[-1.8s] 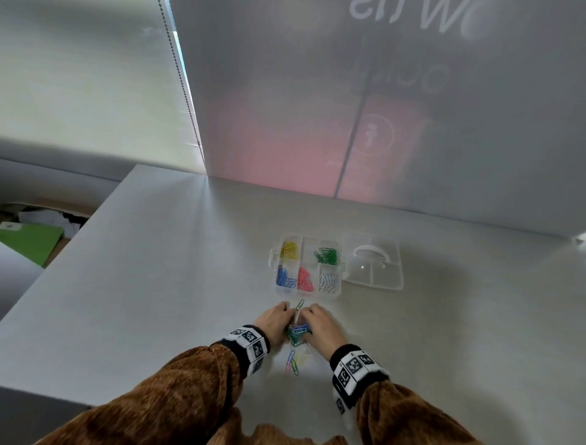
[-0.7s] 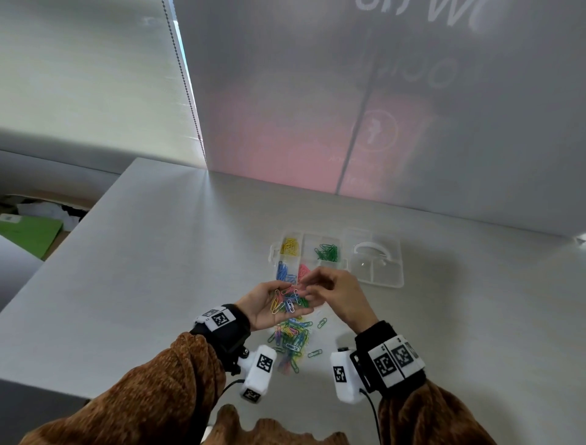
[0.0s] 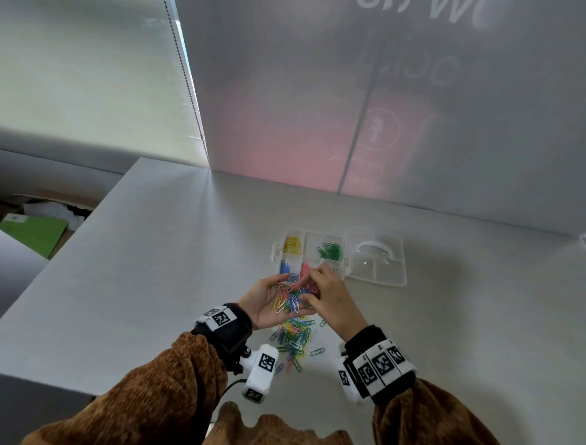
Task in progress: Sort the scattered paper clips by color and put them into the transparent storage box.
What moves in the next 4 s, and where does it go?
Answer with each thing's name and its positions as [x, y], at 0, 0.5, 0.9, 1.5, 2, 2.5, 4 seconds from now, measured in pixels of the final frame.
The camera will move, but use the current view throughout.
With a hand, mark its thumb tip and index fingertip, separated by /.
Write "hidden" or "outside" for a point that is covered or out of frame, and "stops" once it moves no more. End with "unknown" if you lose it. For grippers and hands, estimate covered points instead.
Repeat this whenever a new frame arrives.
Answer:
left hand: [301, 279]/[317, 289] [298, 270]/[318, 288] [294, 263]/[323, 290] [306, 296]/[320, 294] [303, 280]/[321, 294] [278, 254]/[319, 284] [265, 263]/[305, 288]
right hand: [301, 293]/[299, 285] [332, 272]/[317, 270] [311, 287]/[312, 284] [329, 278]/[326, 277] [308, 296]/[312, 292] [297, 282]/[300, 283] [320, 258]/[317, 257]

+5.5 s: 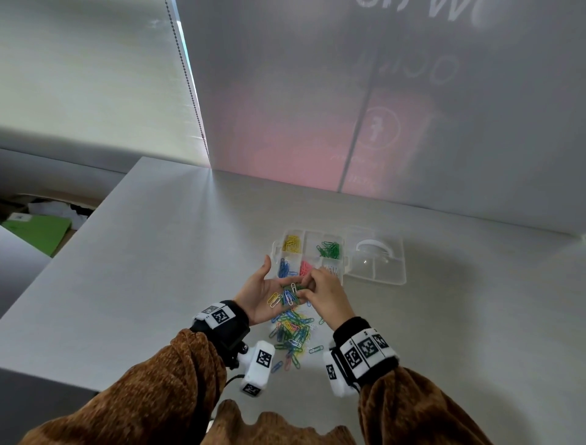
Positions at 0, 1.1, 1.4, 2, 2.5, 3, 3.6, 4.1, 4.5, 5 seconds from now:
bunch of green paper clips: hidden [312, 285] [306, 283] [295, 279] [303, 273] [293, 288] [330, 259] [316, 246] [321, 247] [321, 247]
left hand: [270, 256]/[310, 282] [268, 254]/[305, 278] [271, 253]/[306, 279] [274, 251]/[310, 279] [272, 251]/[304, 280] [266, 251]/[298, 283] [265, 251]/[306, 274] [262, 252]/[299, 274] [274, 253]/[310, 277] [277, 256]/[310, 278]
right hand: [297, 290]/[303, 286] [294, 293]/[300, 289] [303, 278]/[300, 271] [287, 284]/[290, 282] [300, 262]/[294, 262] [281, 302]/[284, 290] [325, 250]/[320, 251] [322, 238]/[316, 238] [294, 274]/[293, 273] [297, 293]/[302, 288]

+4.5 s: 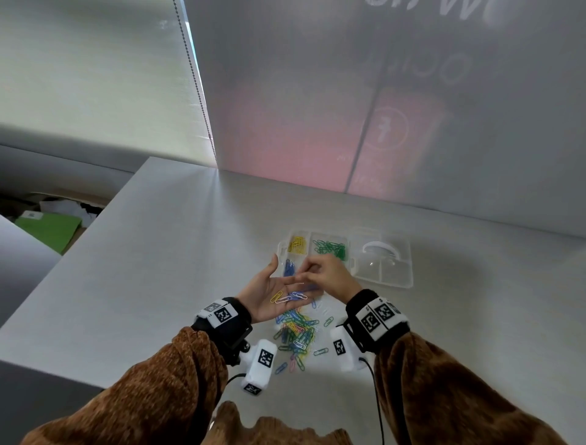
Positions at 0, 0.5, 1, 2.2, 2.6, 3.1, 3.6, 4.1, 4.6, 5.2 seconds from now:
handful of mixed-color paper clips: [289, 297] [288, 296] [286, 297] [282, 300] [290, 297] [284, 298] [277, 300] [289, 290] hidden hidden
left hand: [280, 254]/[316, 279] [282, 257]/[316, 279] [280, 256]/[316, 284] [281, 259]/[318, 284] [277, 255]/[317, 285] [278, 264]/[311, 289] [277, 262]/[311, 283] [277, 257]/[303, 284] [290, 263]/[302, 253] [273, 311]/[276, 290]
right hand: [299, 276]/[299, 275] [302, 294]/[307, 290] [303, 289]/[305, 286] [286, 295]/[291, 293] [337, 257]/[336, 258] [339, 266]/[336, 263] [283, 295]/[280, 290] [329, 265]/[327, 263] [323, 254]/[316, 249] [324, 300]/[319, 294]

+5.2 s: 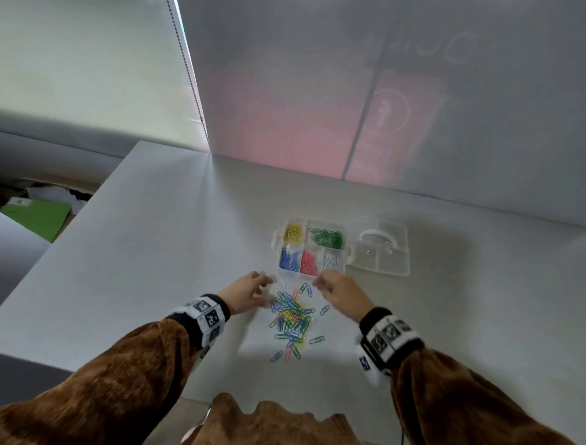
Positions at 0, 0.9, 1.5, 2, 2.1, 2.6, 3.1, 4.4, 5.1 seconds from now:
bunch of green paper clips: hidden hidden hidden hidden hidden [309, 282] [316, 270] [305, 283] [341, 260]
left hand: [269, 300]/[272, 279] [282, 296]/[282, 294] [300, 268]/[320, 275] [308, 273]/[324, 276] [304, 264]/[321, 273] [295, 257]/[320, 272] [289, 255]/[318, 275] [287, 247]/[321, 270] [287, 249]/[320, 273]
right hand: [321, 289]/[315, 283] [313, 304]/[314, 305] [301, 280]/[296, 272] [315, 278]/[306, 262] [321, 273]/[311, 260] [295, 286]/[301, 281] [318, 264]/[307, 257] [290, 291]/[292, 284] [339, 248]/[338, 251]

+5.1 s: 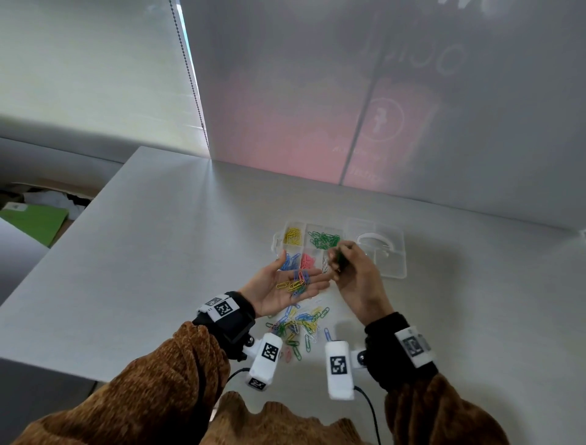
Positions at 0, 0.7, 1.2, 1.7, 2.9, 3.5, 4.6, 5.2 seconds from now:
second handful of mixed-color paper clips: [294, 284] [298, 283] [275, 286] [281, 280] [284, 283] [280, 282] stops
bunch of green paper clips: [341, 260] [334, 279] [325, 240] [324, 240] hidden hidden hidden hidden
left hand: [287, 250]/[319, 274] [297, 287]/[319, 278] [281, 278]/[299, 281] [280, 252]/[308, 271] [277, 248]/[315, 273] [282, 258]/[306, 271] [262, 241]/[306, 266] [263, 240]/[310, 267]
right hand: [339, 248]/[338, 251] [316, 280]/[315, 283] [337, 226]/[335, 227] [296, 278]/[293, 272] [294, 266]/[294, 270] [298, 270]/[302, 267] [286, 265]/[288, 262] [282, 280]/[290, 273]

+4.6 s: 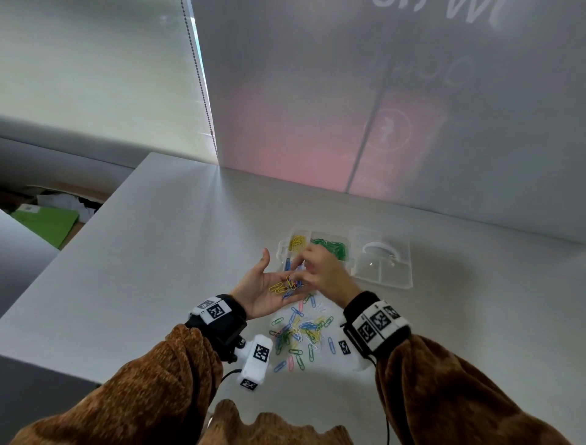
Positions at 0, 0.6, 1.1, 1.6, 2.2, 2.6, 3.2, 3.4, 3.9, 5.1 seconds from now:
second handful of mixed-color paper clips: [287, 288] [283, 289] [286, 290] [287, 293] [281, 288] [277, 288] [283, 290] [284, 301] [277, 307] hidden
bunch of yellow paper clips: hidden [280, 287] [281, 290] [282, 293] [327, 249] [310, 250] [298, 243] stops
left hand: [268, 248]/[311, 275] [269, 248]/[315, 276] [270, 249]/[316, 277] [275, 251]/[310, 277] [260, 253]/[299, 277] [261, 256]/[297, 279] [262, 254]/[301, 278] [268, 263]/[304, 289] [273, 278]/[296, 300] [264, 349]/[263, 326]
right hand: [291, 273]/[293, 270] [287, 288]/[295, 282] [288, 283]/[294, 280] [288, 289]/[287, 285] [326, 246]/[324, 243] [313, 238]/[309, 239] [282, 275]/[285, 274] [284, 295]/[285, 290] [310, 279]/[311, 278] [345, 353]/[346, 334]

